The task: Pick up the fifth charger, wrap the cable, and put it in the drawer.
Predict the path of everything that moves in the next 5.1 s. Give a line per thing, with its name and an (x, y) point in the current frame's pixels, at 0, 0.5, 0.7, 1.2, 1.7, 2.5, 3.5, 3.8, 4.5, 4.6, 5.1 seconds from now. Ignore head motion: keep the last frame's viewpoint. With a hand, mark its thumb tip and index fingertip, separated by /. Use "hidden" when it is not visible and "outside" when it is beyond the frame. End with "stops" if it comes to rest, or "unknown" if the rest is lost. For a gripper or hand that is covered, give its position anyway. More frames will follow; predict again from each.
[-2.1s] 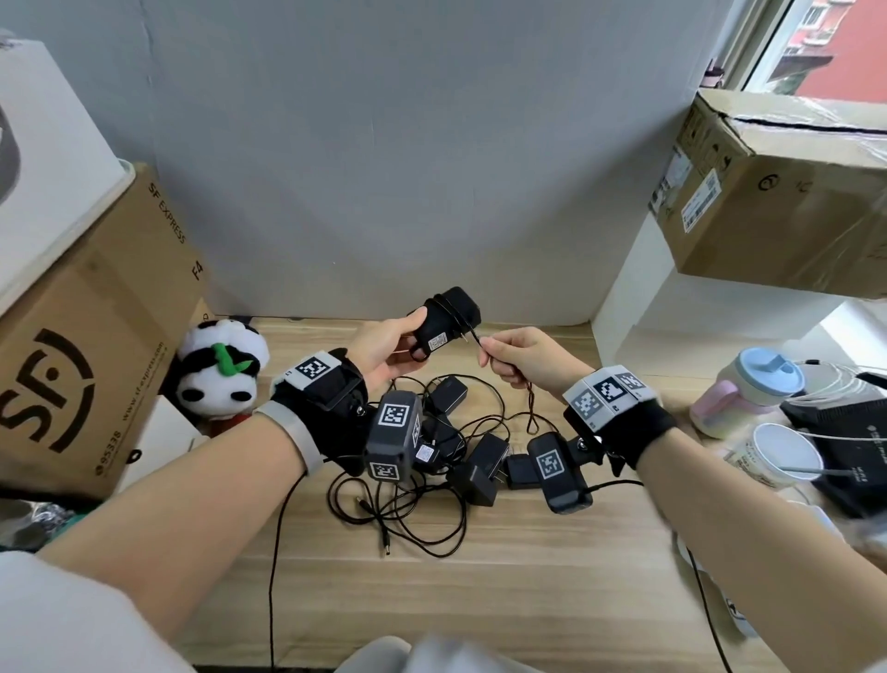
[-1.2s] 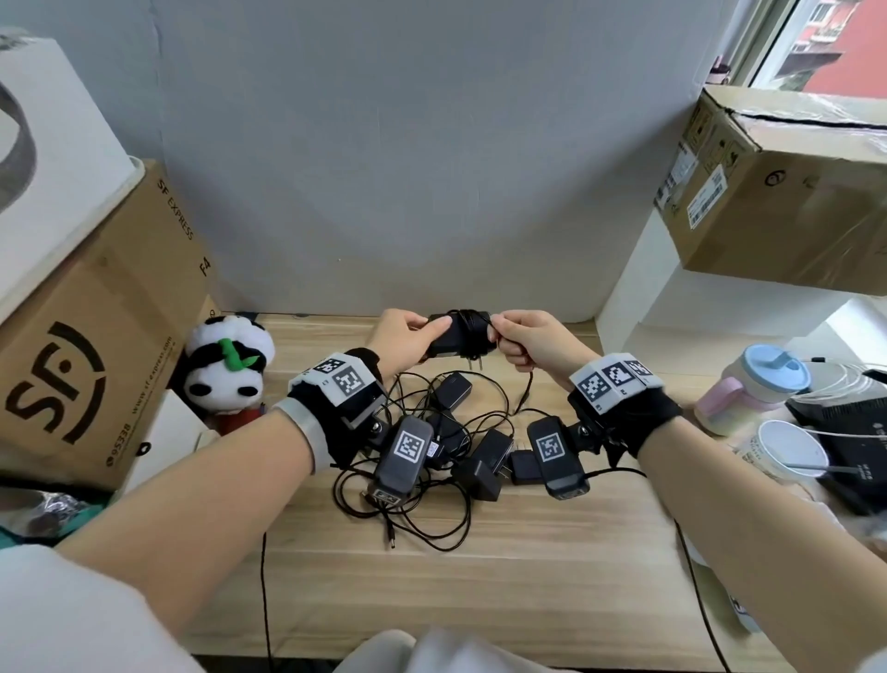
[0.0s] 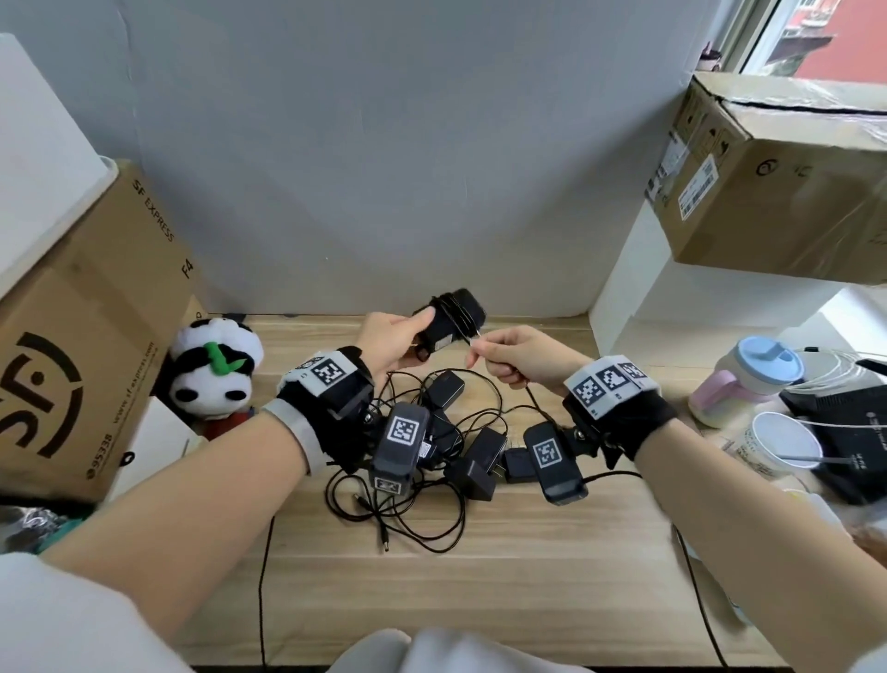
black charger with cable: (450, 319) (472, 377) (455, 343) (457, 345) (437, 352) (452, 328) (432, 315) (444, 320) (444, 319) (449, 321) (457, 339)
left hand: (436, 309)/(435, 327) (461, 353)/(457, 369) (452, 339)/(446, 349) (443, 349)/(460, 349) (433, 337)/(442, 349) (449, 344)/(445, 335) (429, 333)/(423, 329) (443, 336)/(446, 333) (444, 331)/(446, 328) (446, 335)/(445, 330) (453, 345)/(458, 345)
right hand: (472, 342)/(469, 368) (502, 304)/(503, 329) (470, 324)/(457, 339) (457, 367)/(458, 386) (452, 351)/(461, 359) (476, 331)/(465, 338) (477, 316)/(460, 331) (478, 310)/(464, 317) (476, 317)/(475, 316) (476, 318)/(478, 319) (469, 330)/(470, 328)

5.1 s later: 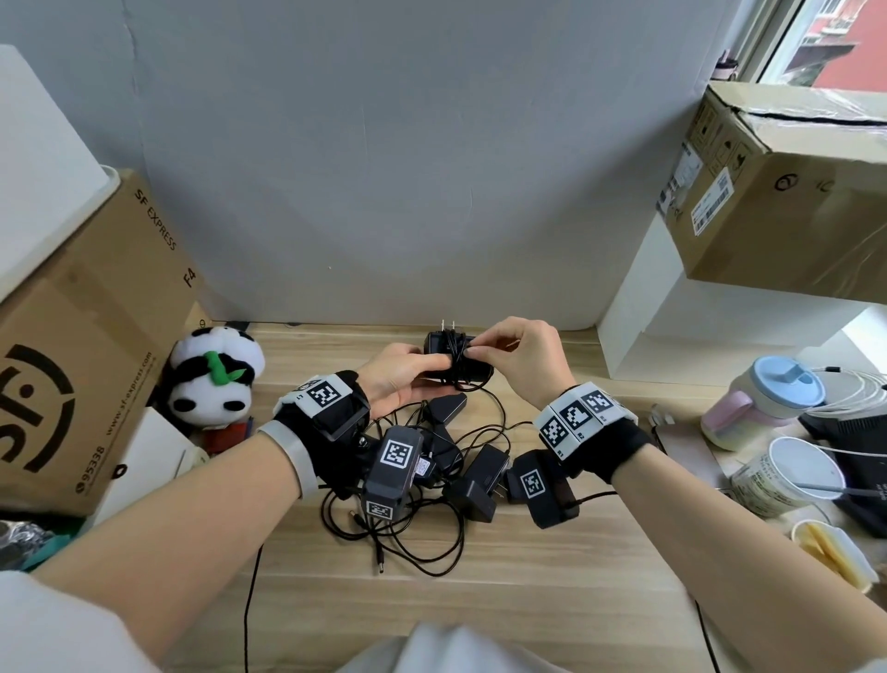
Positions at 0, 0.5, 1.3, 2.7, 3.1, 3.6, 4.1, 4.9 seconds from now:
black charger with cable: (456, 357) (455, 367) (450, 367) (494, 394) (541, 484) outside outside outside
left hand: (452, 363)/(457, 362) (456, 373)/(458, 369) (456, 374)/(453, 372) (483, 392)/(480, 390) (546, 463)/(551, 470) outside outside outside
right hand: (468, 348)/(470, 346) (471, 357)/(468, 353) (454, 355)/(456, 350) (516, 344)/(510, 349) (574, 455)/(558, 451) outside outside outside

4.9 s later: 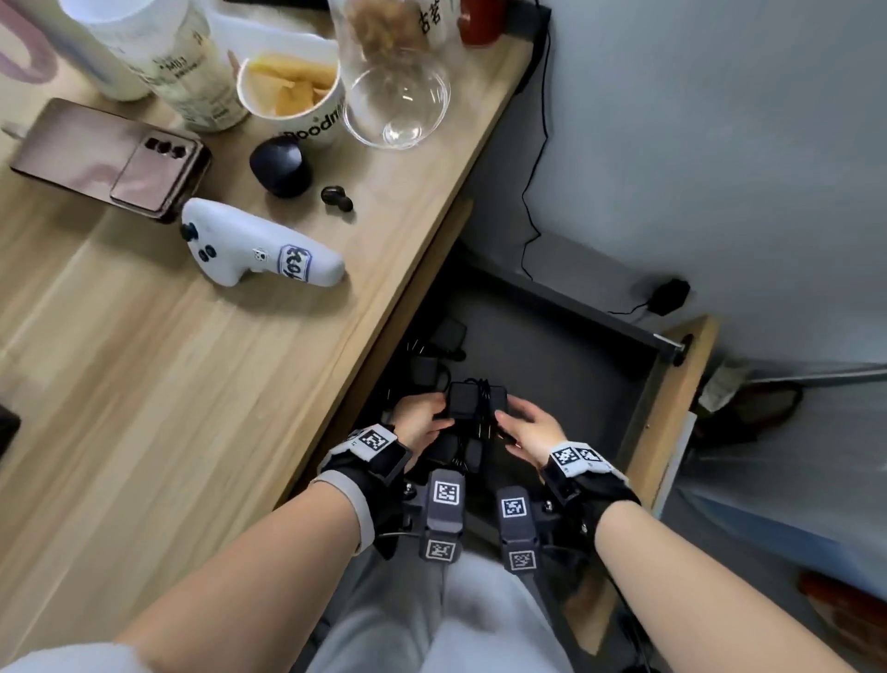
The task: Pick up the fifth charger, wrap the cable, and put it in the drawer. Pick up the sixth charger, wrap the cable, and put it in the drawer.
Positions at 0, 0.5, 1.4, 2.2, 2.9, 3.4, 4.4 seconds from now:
left hand: (444, 410)/(447, 404) (447, 423)/(440, 404) (51, 416)/(108, 396) outside outside outside unknown
right hand: (494, 413)/(498, 397) (525, 434)/(509, 422) (189, 351)/(200, 361) outside outside unknown

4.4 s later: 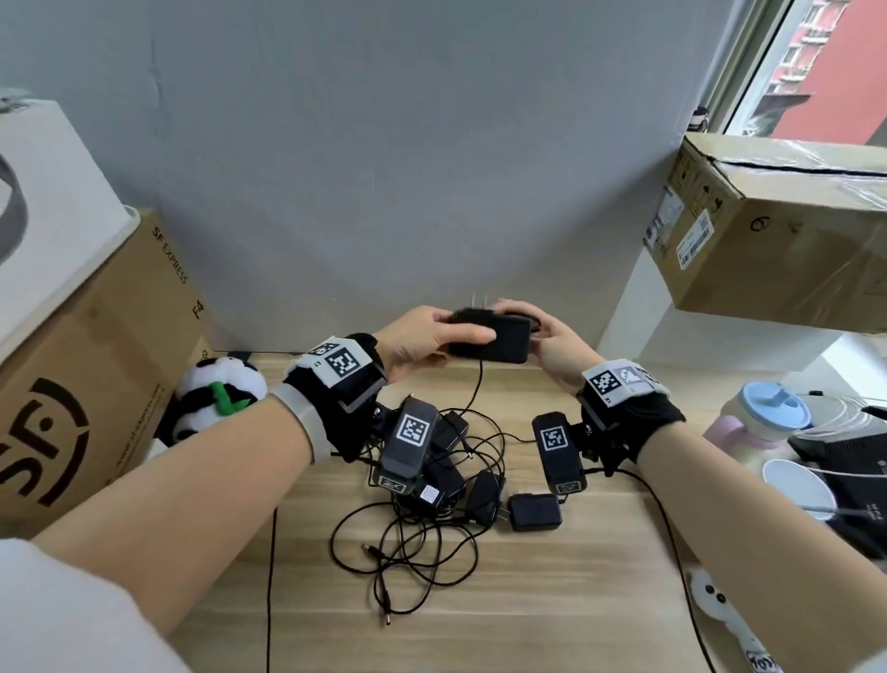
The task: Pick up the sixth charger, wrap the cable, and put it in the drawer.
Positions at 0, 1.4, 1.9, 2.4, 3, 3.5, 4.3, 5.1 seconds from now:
black charger with cable: (491, 336) (447, 338) (423, 358) (444, 329) (429, 327) (446, 345) (456, 390) (485, 423)
left hand: (489, 335)/(487, 332) (461, 324)/(458, 348) (437, 344)/(436, 367) (457, 319)/(463, 338) (435, 332)/(440, 339) (437, 337)/(436, 342) (448, 377)/(442, 387) (477, 403)/(475, 401)
right hand: (503, 338)/(487, 305) (560, 217)/(512, 262) (586, 215)/(565, 223) (574, 177)/(540, 196) (467, 403)/(457, 371) (494, 371)/(503, 389) (478, 404)/(467, 419) (506, 376)/(515, 401)

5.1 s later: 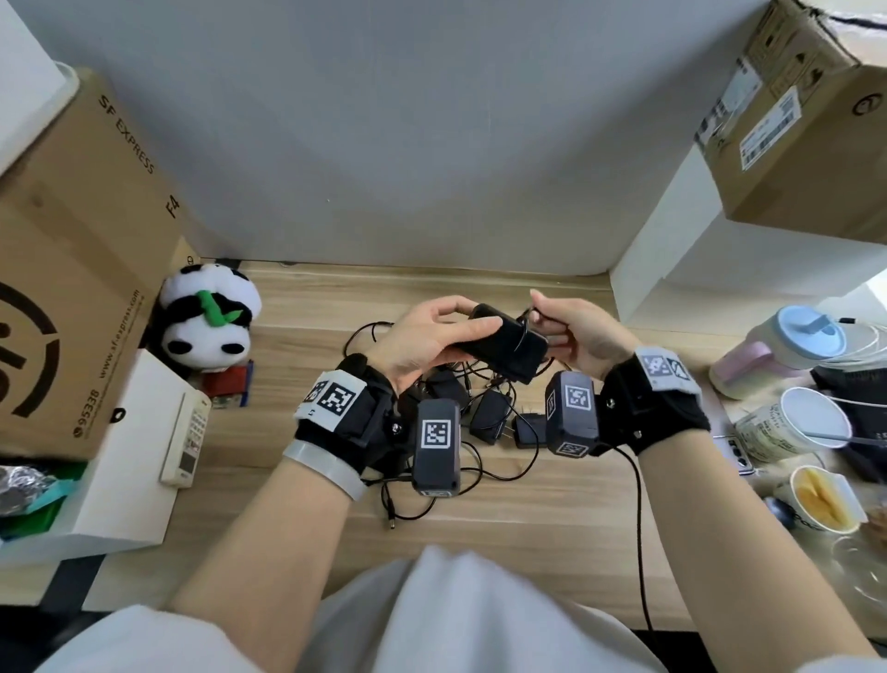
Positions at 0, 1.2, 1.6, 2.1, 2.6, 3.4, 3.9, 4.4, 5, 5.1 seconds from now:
black charger with cable: (504, 343) (495, 337) (465, 320) (462, 303) (475, 338) (469, 342) (467, 334) (454, 333) (461, 320) (463, 322)
left hand: (492, 320)/(490, 318) (480, 312)/(487, 315) (464, 303)/(455, 309) (440, 290)/(449, 305) (478, 312)/(465, 312) (467, 311)/(461, 331) (464, 340)/(469, 328) (454, 317)/(463, 320) (461, 330)/(458, 322) (466, 337)/(451, 325)
right hand: (525, 292)/(534, 320) (518, 303)/(530, 327) (484, 302)/(482, 325) (494, 336)/(497, 365) (493, 270)/(501, 299) (505, 294)/(505, 320) (464, 322)/(452, 327) (467, 348)/(462, 351) (493, 306)/(481, 322) (491, 310)/(479, 328)

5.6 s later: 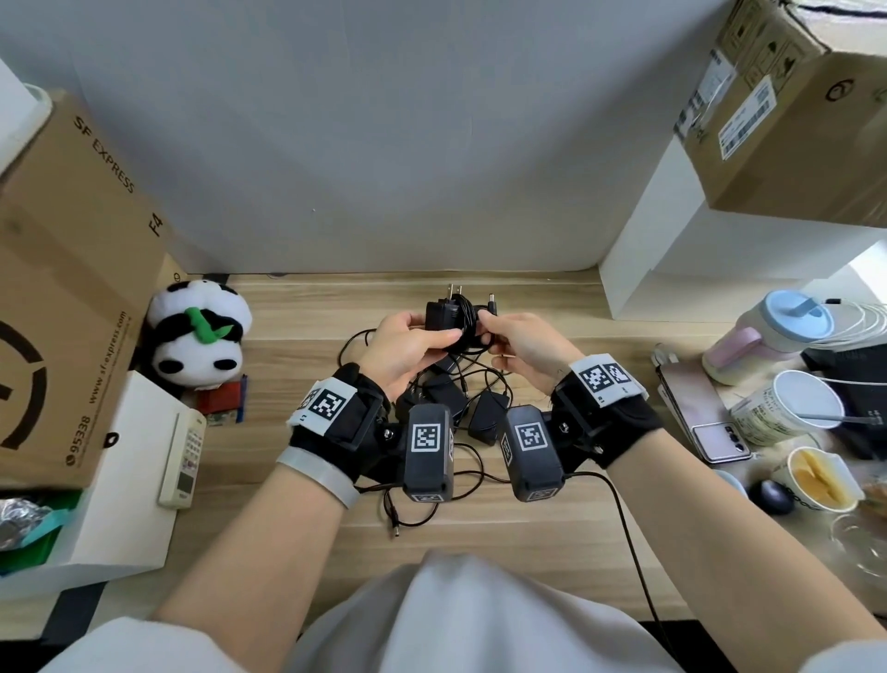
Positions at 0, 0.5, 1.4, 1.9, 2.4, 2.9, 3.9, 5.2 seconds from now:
black charger with cable: (456, 322) (457, 318) (453, 312) (452, 315) (463, 324) (462, 330) (476, 333) (739, 610)
left hand: (457, 337)/(447, 319) (459, 343)/(441, 318) (448, 323)/(452, 320) (447, 317)/(454, 318) (457, 325)/(465, 328) (464, 332)/(463, 329) (467, 333)/(462, 331) (735, 624)/(740, 585)
right hand: (478, 314)/(471, 335) (479, 297)/(466, 318) (505, 287)/(470, 306) (485, 307)/(481, 311) (477, 321)/(470, 314) (469, 314)/(460, 303) (493, 280)/(491, 283) (777, 624)/(753, 611)

